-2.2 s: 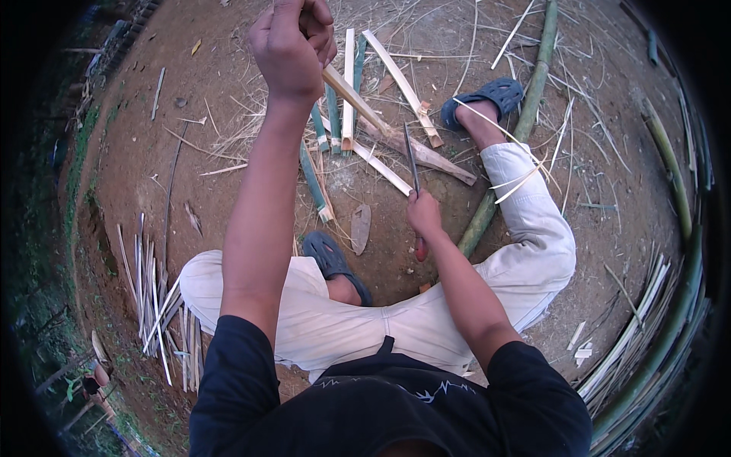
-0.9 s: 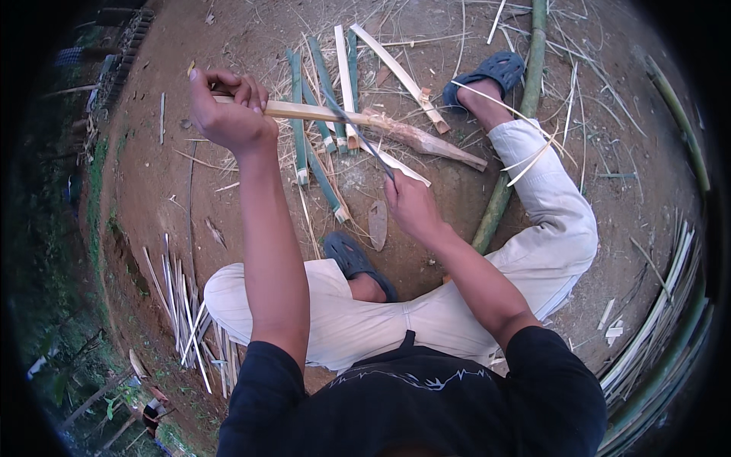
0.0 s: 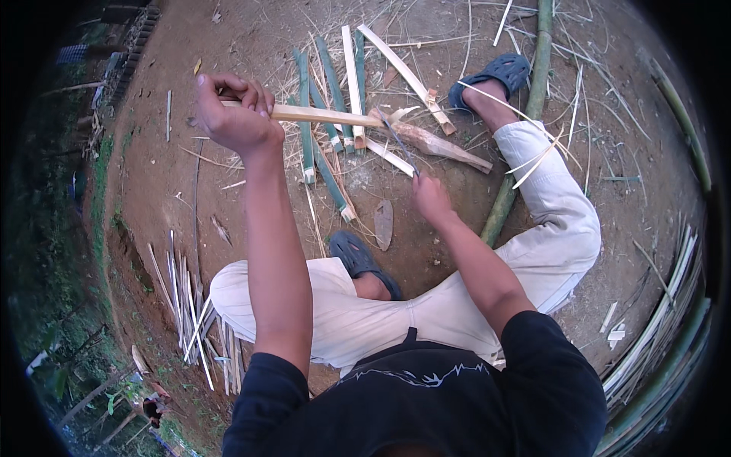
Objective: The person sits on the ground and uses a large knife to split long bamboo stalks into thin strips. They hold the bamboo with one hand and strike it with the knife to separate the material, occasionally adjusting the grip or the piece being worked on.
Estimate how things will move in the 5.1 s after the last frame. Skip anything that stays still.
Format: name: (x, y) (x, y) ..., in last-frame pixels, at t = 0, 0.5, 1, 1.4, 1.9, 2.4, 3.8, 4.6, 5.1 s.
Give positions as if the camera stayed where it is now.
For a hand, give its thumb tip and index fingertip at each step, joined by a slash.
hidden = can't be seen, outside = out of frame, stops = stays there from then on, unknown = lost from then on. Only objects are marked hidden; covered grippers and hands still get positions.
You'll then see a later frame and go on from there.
machete with reddish handle: (402, 151) (403, 153) (395, 135) (394, 129) (423, 154) (429, 166) (419, 176) (403, 140) (403, 121)
pale flat bamboo slat: (303, 113) (309, 115) (305, 113) (304, 108) (329, 118) (322, 143) (265, 121) (302, 82) (297, 86)
left hand: (200, 79)/(237, 85) (209, 77)/(246, 83) (211, 75)/(248, 84) (207, 76)/(243, 82) (228, 90)/(271, 98) (232, 100)/(277, 109) (188, 73)/(228, 83) (228, 24)/(270, 40) (213, 35)/(247, 44)
right hand: (412, 177)/(418, 182) (410, 178)/(416, 186) (411, 175)/(414, 180) (412, 162)/(418, 172) (429, 174)/(433, 184) (430, 188)/(437, 193) (413, 203)/(424, 194) (402, 178)/(409, 171) (406, 163)/(410, 154)

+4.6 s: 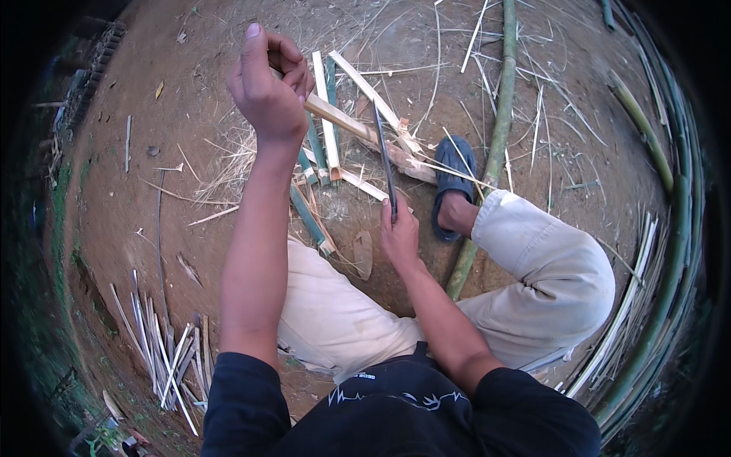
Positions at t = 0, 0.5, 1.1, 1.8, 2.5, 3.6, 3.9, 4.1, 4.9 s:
machete with reddish handle: (386, 169) (388, 150) (396, 153) (401, 183) (361, 167) (410, 161) (417, 152) (388, 133) (289, 205)
pale flat bamboo slat: (326, 111) (311, 113) (307, 120) (313, 130) (251, 180) (381, 155) (361, 155) (344, 171) (333, 184)
left hand: (252, 30)/(293, 58) (222, 41)/(258, 59) (209, 57)/(243, 70) (209, 64)/(245, 77) (121, 127)/(141, 136) (344, 218)/(351, 236) (327, 198)/(345, 221) (322, 193)/(337, 216) (302, 193)/(312, 225)
right hand: (387, 207)/(392, 199) (392, 191)/(394, 182) (395, 198)/(400, 196) (404, 211)/(408, 214) (360, 220)/(366, 201) (374, 190)/(385, 174) (395, 177)/(392, 178) (379, 184)/(379, 186) (346, 251)/(344, 230)

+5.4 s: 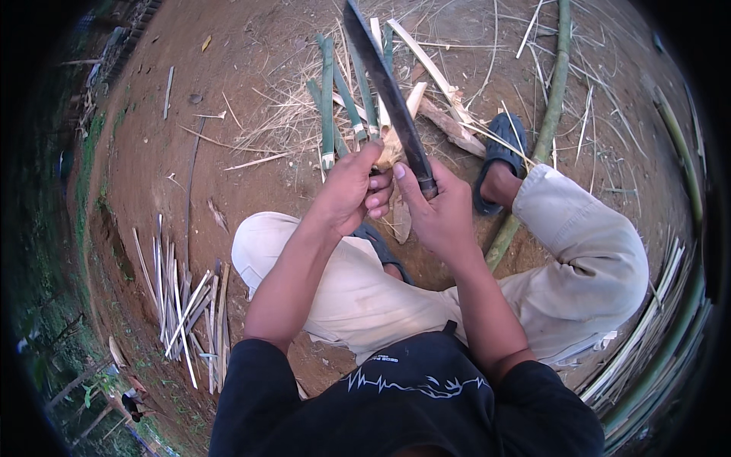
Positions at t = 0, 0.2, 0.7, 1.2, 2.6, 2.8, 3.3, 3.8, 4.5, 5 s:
machete with reddish handle: (394, 109) (430, 102) (533, 107) (555, 102) (292, 140) (271, 120) (308, 124) outside outside outside
pale flat bamboo slat: (402, 120) (381, 85) (368, 85) (412, 135) (335, 88) (318, 62) (346, 65) (402, 102) (409, 91) (380, 95)
left hand: (376, 138)/(389, 163) (383, 135)/(395, 161) (374, 130)/(343, 95) (337, 164)/(323, 164) (365, 110)/(379, 133) (355, 94)/(367, 114) (374, 92)/(381, 91) (420, 109)/(427, 124) (421, 149)/(437, 156) (381, 106)/(415, 122)
right hand: (396, 176)/(407, 164) (398, 168)/(412, 155) (470, 148)/(486, 129) (511, 132)/(513, 116) (388, 96)/(384, 63) (372, 86)/(370, 54) (386, 77)/(399, 65) outside outside outside/(500, 0)

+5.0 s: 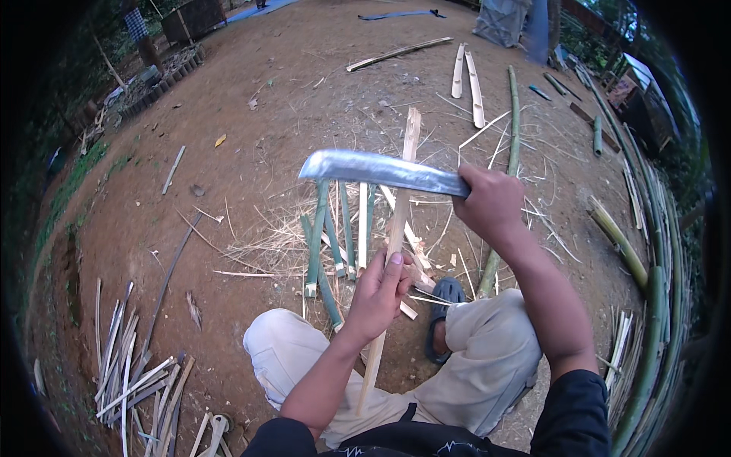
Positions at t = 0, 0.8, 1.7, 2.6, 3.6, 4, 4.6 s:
machete with reddish handle: (397, 174) (441, 115) (368, 214) (398, 142) (483, 93) (484, 105) (504, 110)
pale flat bamboo slat: (394, 246) (408, 257) (391, 246) (392, 268) (420, 270) (415, 267) (398, 272)
left hand: (396, 253)/(411, 264) (413, 275)/(409, 284) (391, 256)/(405, 267) (402, 277)/(410, 289) (413, 280)/(433, 287) (405, 273)/(420, 282) (400, 265)/(410, 269)
right hand: (462, 183)/(468, 184) (487, 159)/(486, 161) (428, 218)/(436, 211) (456, 170)/(461, 170) (450, 140)/(442, 141) (456, 150)/(451, 152) (479, 148)/(474, 153)

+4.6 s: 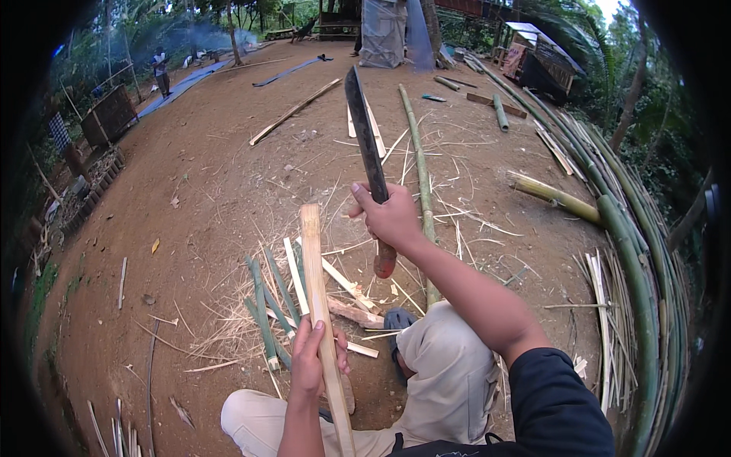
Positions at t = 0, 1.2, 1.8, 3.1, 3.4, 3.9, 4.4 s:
machete with reddish handle: (368, 146) (293, 297) (321, 175) (288, 212) (329, 156) (303, 195) (263, 333)
pale flat bamboo slat: (321, 326) (315, 327) (301, 313) (313, 327) (308, 324) (289, 315) (290, 328)
left hand: (319, 320)/(332, 319) (312, 326)/(332, 326) (300, 328)/(322, 326) (318, 330)/(333, 334) (313, 336)/(330, 339) (295, 332)/(320, 333) (289, 325)/(311, 331)
right hand: (355, 192)/(356, 197) (339, 258)/(347, 259) (336, 232)/(360, 241) (345, 224)/(348, 228) (368, 194)/(373, 195) (345, 233)/(357, 234) (314, 297)/(309, 292)

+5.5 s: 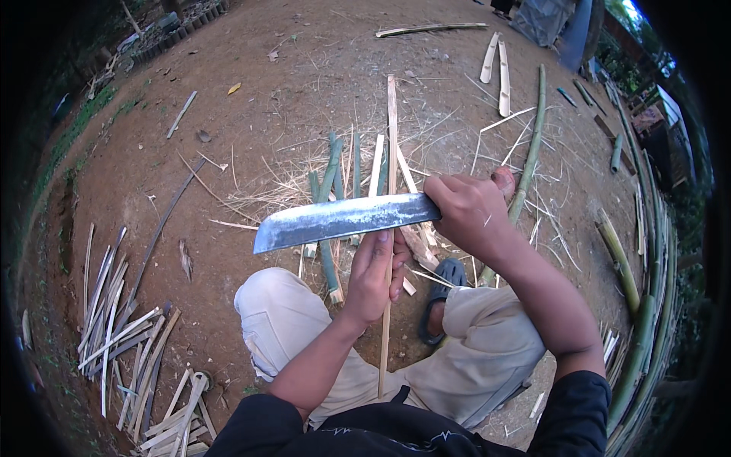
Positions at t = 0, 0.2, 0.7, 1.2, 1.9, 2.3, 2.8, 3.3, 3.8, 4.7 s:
machete with reddish handle: (356, 215) (363, 213) (366, 206) (363, 192) (374, 194) (364, 194) (422, 140) (383, 160) (396, 145) (359, 229)
pale flat bamboo slat: (389, 234) (391, 234) (393, 234) (387, 232) (401, 242) (391, 243) (401, 245) (396, 246) (393, 238) (386, 241)
left hand: (378, 228)/(406, 243) (378, 235)/(406, 248) (379, 233)/(409, 245) (375, 237)/(402, 247) (385, 241)/(415, 258) (378, 239)/(407, 258) (388, 236)/(413, 255) (386, 243)/(411, 261) (376, 232)/(409, 255) (374, 237)/(402, 256)
right hand: (437, 203)/(441, 197) (443, 186)/(449, 182) (445, 193)/(451, 193) (446, 193)/(451, 190) (454, 194)/(457, 193) (442, 183)/(446, 185) (488, 151)/(489, 152) (459, 178)/(463, 185) (463, 174)/(468, 170) (429, 187)/(438, 187)

